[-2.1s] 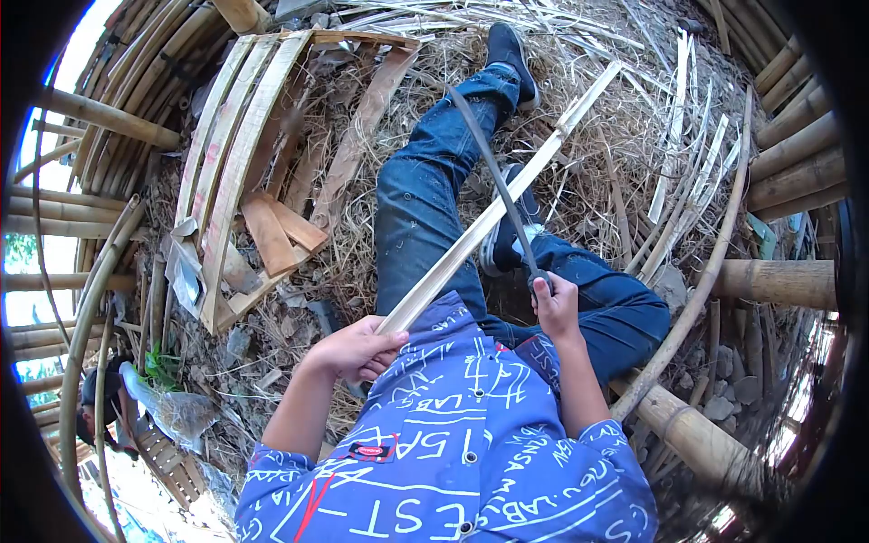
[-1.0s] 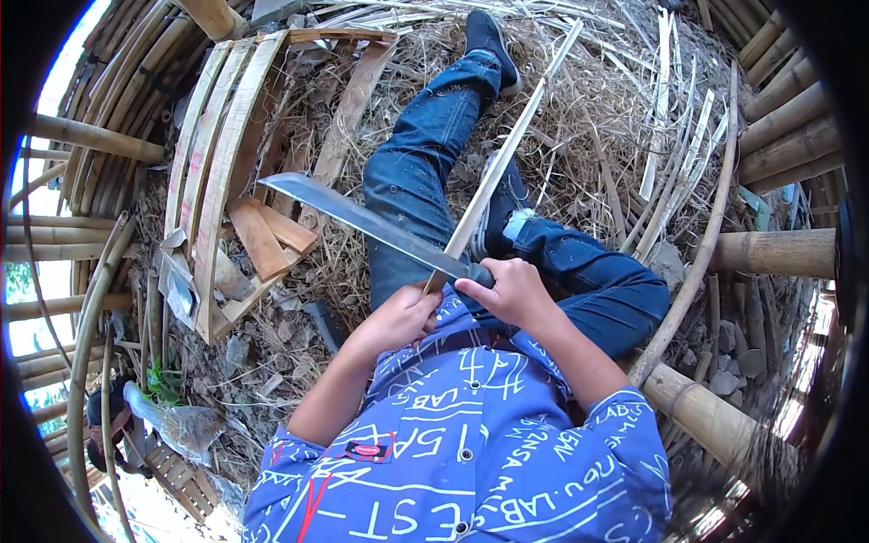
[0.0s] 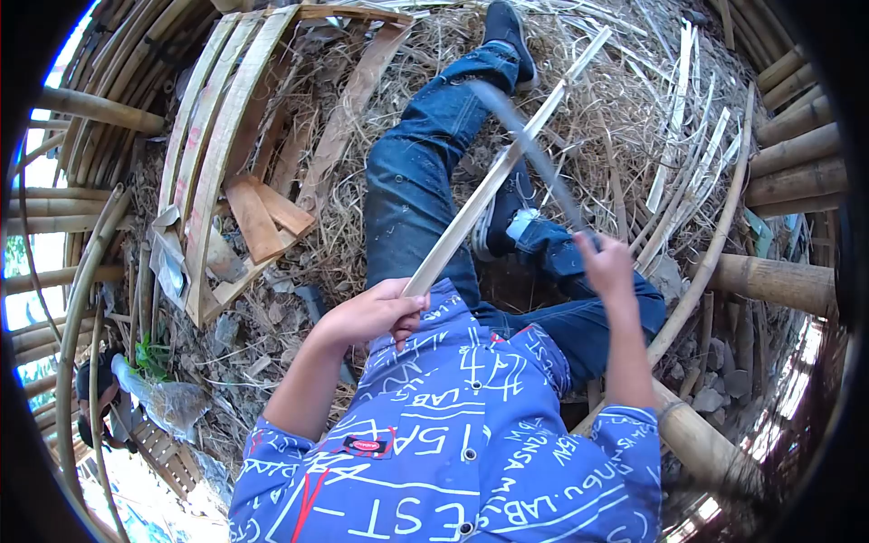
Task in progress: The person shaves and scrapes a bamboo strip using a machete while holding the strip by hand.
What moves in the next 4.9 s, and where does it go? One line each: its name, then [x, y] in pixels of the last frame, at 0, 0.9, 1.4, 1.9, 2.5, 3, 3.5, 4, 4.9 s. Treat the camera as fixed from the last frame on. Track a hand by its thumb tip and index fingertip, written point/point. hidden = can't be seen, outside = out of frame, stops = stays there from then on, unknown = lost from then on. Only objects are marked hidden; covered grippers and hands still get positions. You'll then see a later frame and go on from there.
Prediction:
steel machete with dark handle: [535, 157] [438, 184] [511, 151] [424, 196] [405, 217] [478, 178] [399, 233] [411, 247] [429, 241]
long pale bamboo strip: [502, 167] [515, 164] [508, 172] [516, 159] [516, 160] [508, 162] [516, 156] [535, 174] [522, 197]
left hand: [426, 291]/[423, 306] [440, 277]/[430, 303] [429, 293]/[419, 317] [434, 283]/[424, 304] [450, 285]/[435, 297] [441, 282]/[433, 272] [445, 276]/[437, 280] [477, 287]/[464, 304] [478, 301]/[466, 314]
right hand: [576, 230]/[587, 245] [498, 252]/[522, 260] [547, 210]/[567, 229] [499, 249]/[529, 248] [477, 286]/[496, 275] [539, 248]/[545, 246] [486, 280]/[491, 273] [502, 288]/[513, 281] [520, 267]/[529, 261]

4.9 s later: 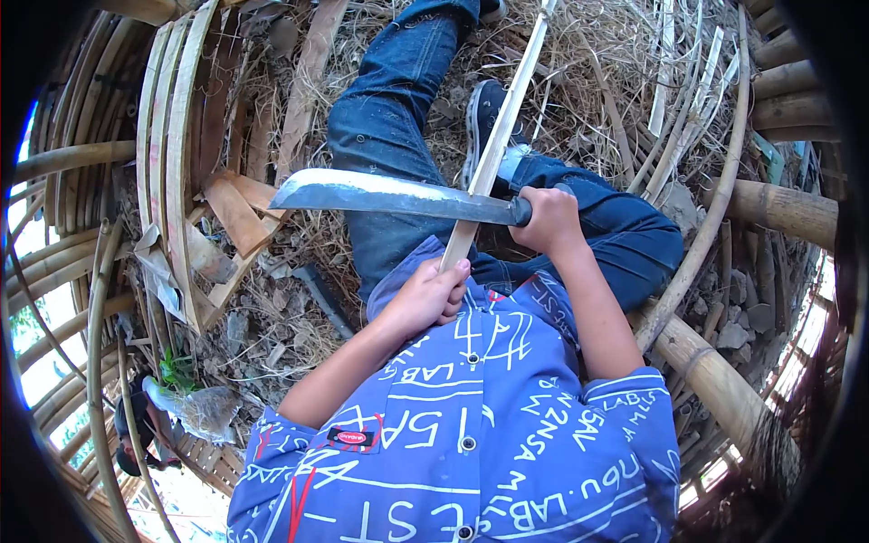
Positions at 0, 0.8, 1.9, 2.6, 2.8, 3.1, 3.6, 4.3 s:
steel machete with dark handle: [407, 198] [401, 179] [479, 76] [398, 180] [428, 137] [462, 99] [420, 160] [467, 83]
long pale bamboo strip: [500, 133] [503, 125] [498, 147] [504, 120] [508, 118] [507, 112] [506, 119] [499, 112]
left hand: [468, 258]/[456, 274] [473, 242]/[466, 258] [458, 263]/[457, 271] [457, 224]/[462, 244] [454, 245]/[455, 260] [446, 250]/[449, 260] [455, 251]/[444, 271] [454, 246]/[445, 267]
right hand: [515, 211]/[523, 204] [494, 234]/[501, 227] [546, 148]/[557, 145] [494, 216]/[502, 211] [521, 180]/[533, 173] [546, 144]/[556, 137] [524, 187]/[532, 178] [546, 135]/[553, 130]

